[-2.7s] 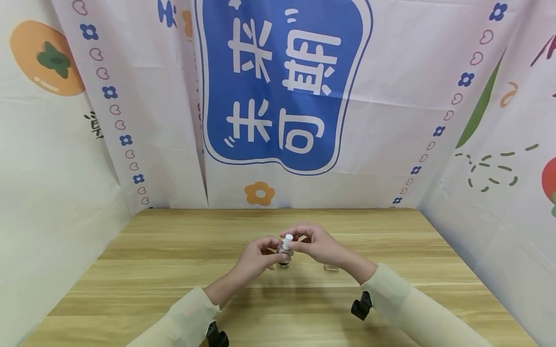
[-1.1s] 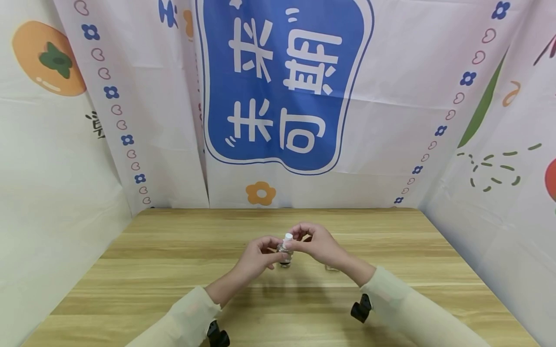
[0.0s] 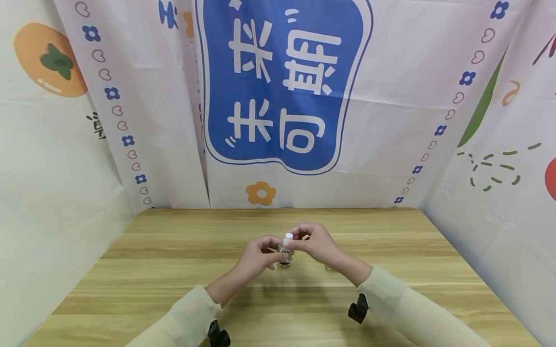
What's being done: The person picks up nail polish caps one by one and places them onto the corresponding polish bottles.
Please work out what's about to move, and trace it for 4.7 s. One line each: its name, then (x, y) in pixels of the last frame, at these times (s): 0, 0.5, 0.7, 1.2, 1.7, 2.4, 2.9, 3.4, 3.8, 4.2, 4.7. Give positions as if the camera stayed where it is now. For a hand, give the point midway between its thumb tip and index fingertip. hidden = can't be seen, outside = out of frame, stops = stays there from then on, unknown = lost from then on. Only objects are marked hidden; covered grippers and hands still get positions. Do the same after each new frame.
clear glass nail polish bottle: (286, 253) (286, 253) (285, 252) (285, 253) (284, 251) (284, 252) (283, 251) (280, 250) (274, 249) (262, 253) (248, 257)
white nail polish brush cap: (288, 239) (288, 238) (286, 238) (288, 240) (286, 239) (286, 239) (285, 238) (283, 237) (277, 237) (265, 241) (251, 245)
left hand: (280, 251) (281, 250) (280, 250) (280, 251) (279, 250) (279, 250) (279, 249) (276, 248) (270, 248) (258, 251) (245, 253)
right hand: (278, 242) (279, 241) (278, 239) (277, 242) (275, 241) (276, 242) (276, 240) (274, 240) (268, 240) (255, 244) (241, 246)

